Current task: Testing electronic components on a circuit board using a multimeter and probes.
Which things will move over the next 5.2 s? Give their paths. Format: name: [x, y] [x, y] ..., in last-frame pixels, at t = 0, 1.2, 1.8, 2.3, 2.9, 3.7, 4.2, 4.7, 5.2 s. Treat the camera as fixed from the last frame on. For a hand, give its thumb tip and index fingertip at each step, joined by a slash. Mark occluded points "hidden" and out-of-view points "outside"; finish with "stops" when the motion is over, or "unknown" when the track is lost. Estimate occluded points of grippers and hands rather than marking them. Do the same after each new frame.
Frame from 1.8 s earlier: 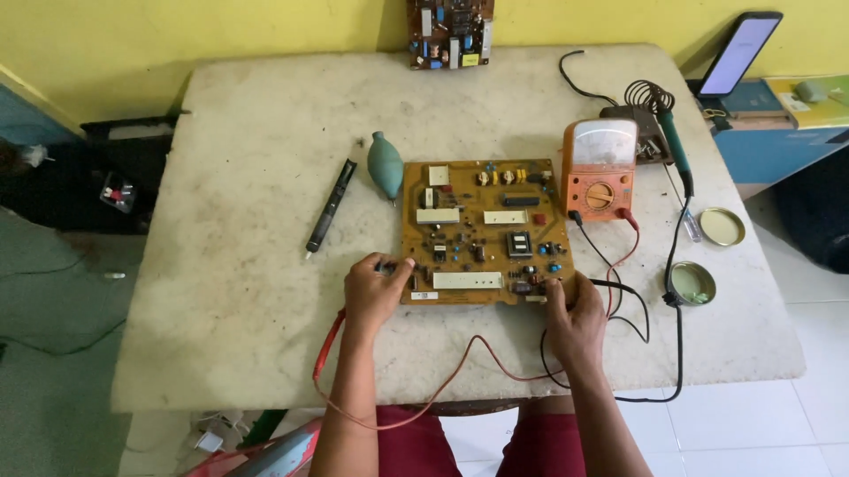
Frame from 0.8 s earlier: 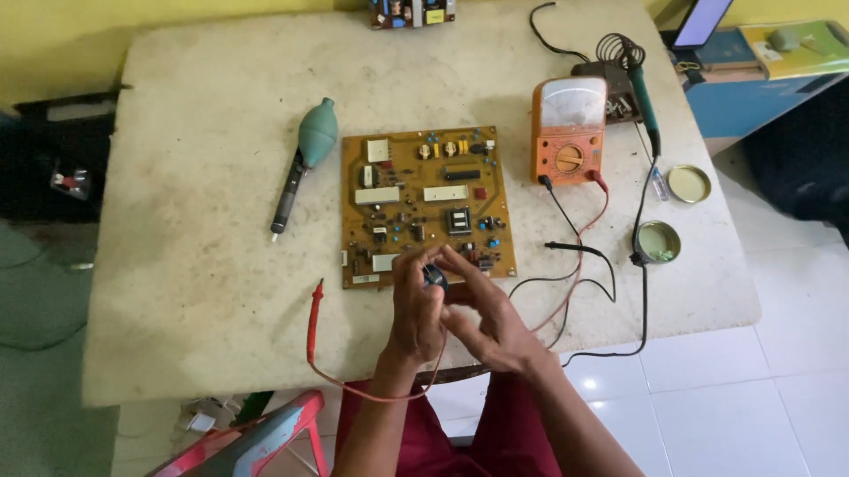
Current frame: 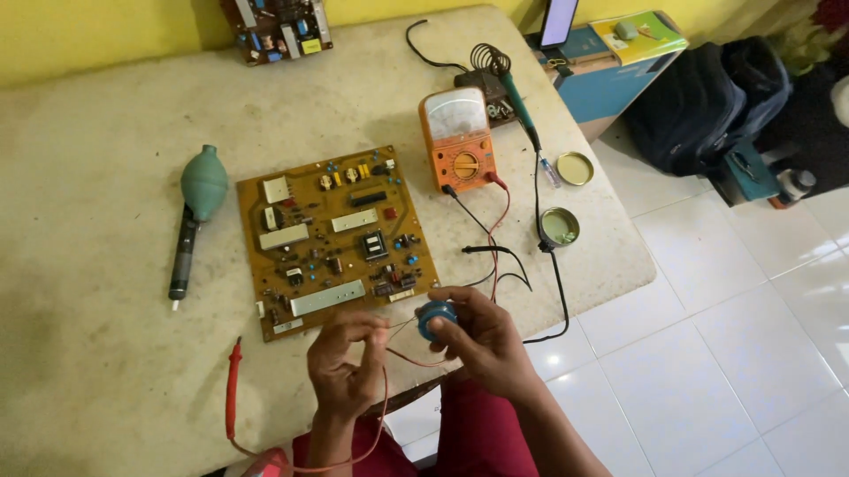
blue solder wire spool: [436, 319] [408, 405] [450, 338] [441, 377] [461, 331] [509, 284] [533, 261] stops
red multimeter probe: [232, 387] [232, 387] [232, 387] [232, 387] [232, 387] [207, 400] [201, 397] [298, 340] [301, 335]
black multimeter probe: [483, 249] [483, 249] [483, 249] [483, 249] [483, 249] [483, 249] [483, 249] [474, 254] [427, 280]
left hand: [378, 331]/[385, 335] [386, 352]/[398, 352] [438, 379]/[435, 387] [408, 360]/[411, 369] [414, 363]/[416, 368] [232, 391]/[206, 395] [236, 363]/[225, 356] [345, 319]/[341, 310] [354, 314]/[343, 311]
right hand: [435, 324]/[429, 299] [412, 399]/[411, 424] [449, 351]/[444, 367] [453, 388]/[441, 333] [449, 347]/[454, 331] [527, 261]/[532, 250] [480, 283]/[505, 259] [490, 254]/[482, 248] [414, 281]/[427, 273]

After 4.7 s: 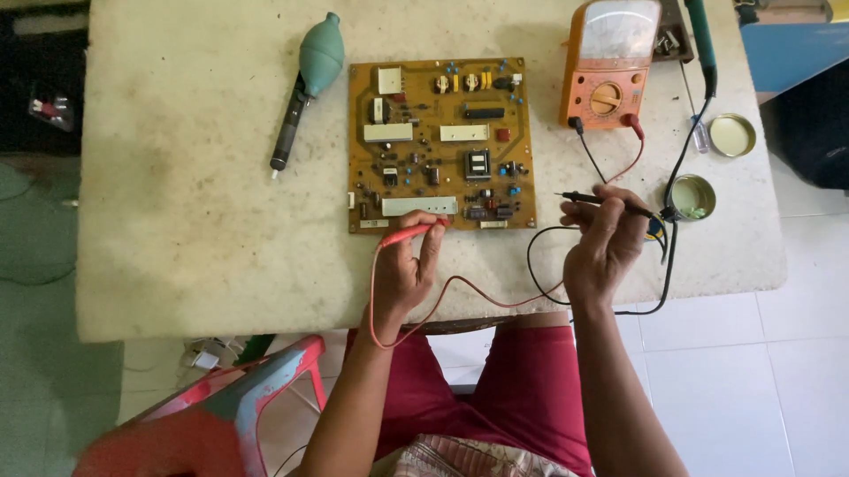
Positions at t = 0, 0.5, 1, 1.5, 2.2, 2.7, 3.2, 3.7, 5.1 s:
red multimeter probe: [413, 231] [415, 226] [365, 225] [380, 192] [390, 197] [389, 196] [403, 192] [405, 195] [398, 194]
black multimeter probe: [593, 200] [527, 215] [513, 216] [481, 198] [477, 197] [477, 196] [480, 198] [479, 198] [486, 195]
left hand: [440, 231]/[436, 221] [447, 228]/[437, 222] [390, 214]/[386, 204] [416, 193]/[413, 190] [421, 196]/[419, 189] stops
right hand: [619, 203]/[608, 195] [516, 212]/[532, 208] [490, 213]/[504, 205] [458, 193]/[471, 191] [451, 195]/[464, 194] [453, 195]/[463, 191] [460, 194]/[470, 189] [463, 195]/[473, 189] [466, 196]/[476, 193]

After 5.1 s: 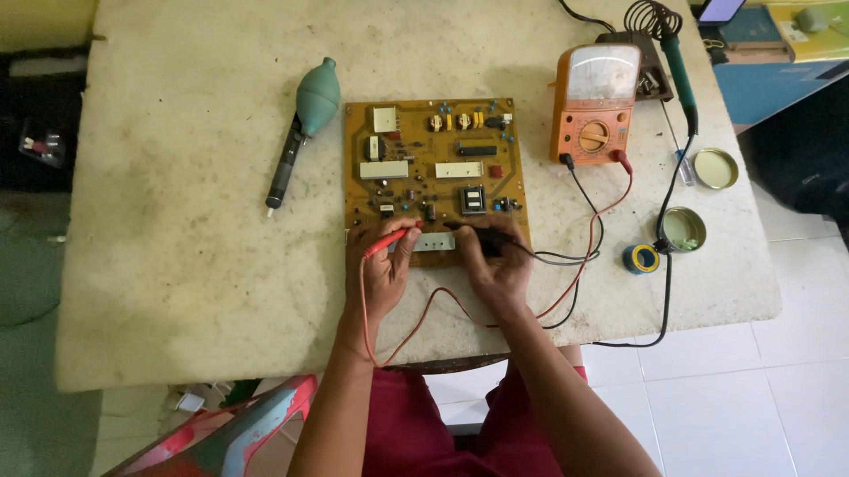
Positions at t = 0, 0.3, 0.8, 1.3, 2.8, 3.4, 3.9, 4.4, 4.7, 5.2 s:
red multimeter probe: [391, 238] [389, 240] [415, 241] [448, 230] [479, 228] [471, 226] [470, 227] [449, 222] [461, 221] [472, 227]
black multimeter probe: [479, 232] [548, 237] [557, 231] [551, 227] [549, 227] [550, 229] [550, 230] [539, 238] stops
left hand: [418, 230]/[418, 228] [417, 232]/[420, 228] [444, 232]/[442, 225] [478, 225]/[478, 219] [504, 225]/[499, 214] [498, 223]/[495, 214] [496, 225]/[496, 217] [480, 216]/[481, 215] [486, 218]/[483, 220] [495, 224]/[493, 222]
right hand: [459, 233]/[470, 231] [535, 231]/[547, 233] [549, 225]/[558, 227] [541, 221]/[550, 222] [537, 220]/[546, 222] [541, 221]/[549, 224] [541, 223]/[549, 225] [527, 230]/[539, 232] [519, 233]/[530, 233] [517, 231]/[527, 232]

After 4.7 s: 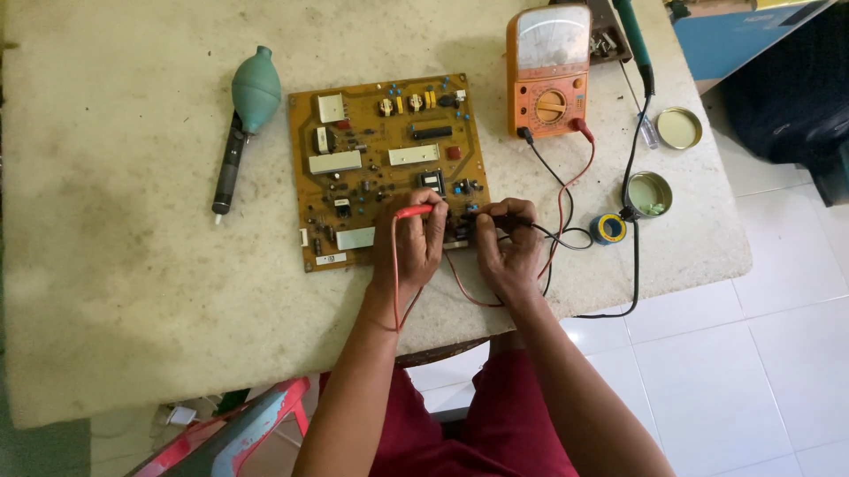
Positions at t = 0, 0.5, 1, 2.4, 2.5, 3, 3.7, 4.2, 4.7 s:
red multimeter probe: [417, 209] [430, 215] [429, 213] [344, 255] [353, 255] [311, 257] [364, 225] stops
black multimeter probe: [499, 220] [495, 220] [496, 220] [500, 217] [503, 217] [502, 216] [477, 219] stops
left hand: [443, 204]/[441, 206] [453, 209]/[451, 207] [451, 209]/[449, 209] [378, 243]/[372, 238] [383, 245]/[377, 237] [339, 239]/[328, 233] [399, 217]/[397, 216] stops
right hand: [481, 215]/[492, 214] [479, 214]/[489, 214] [479, 215]/[488, 215] [495, 217]/[512, 215] [498, 214]/[512, 212] [496, 211]/[512, 208] [466, 214]/[476, 210] [452, 218]/[458, 215] [453, 220]/[456, 217]

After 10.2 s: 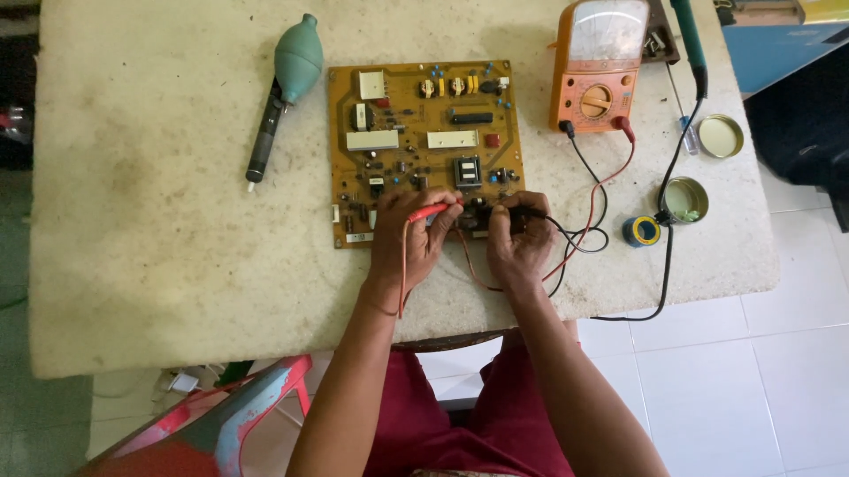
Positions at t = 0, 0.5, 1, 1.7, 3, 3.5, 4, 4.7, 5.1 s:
right hand: [501, 207]/[506, 204] [503, 205]/[507, 204] [497, 206]/[503, 204] [491, 205]/[495, 203] [506, 207]/[512, 208] [507, 210]/[513, 208] [489, 208]/[494, 207] stops

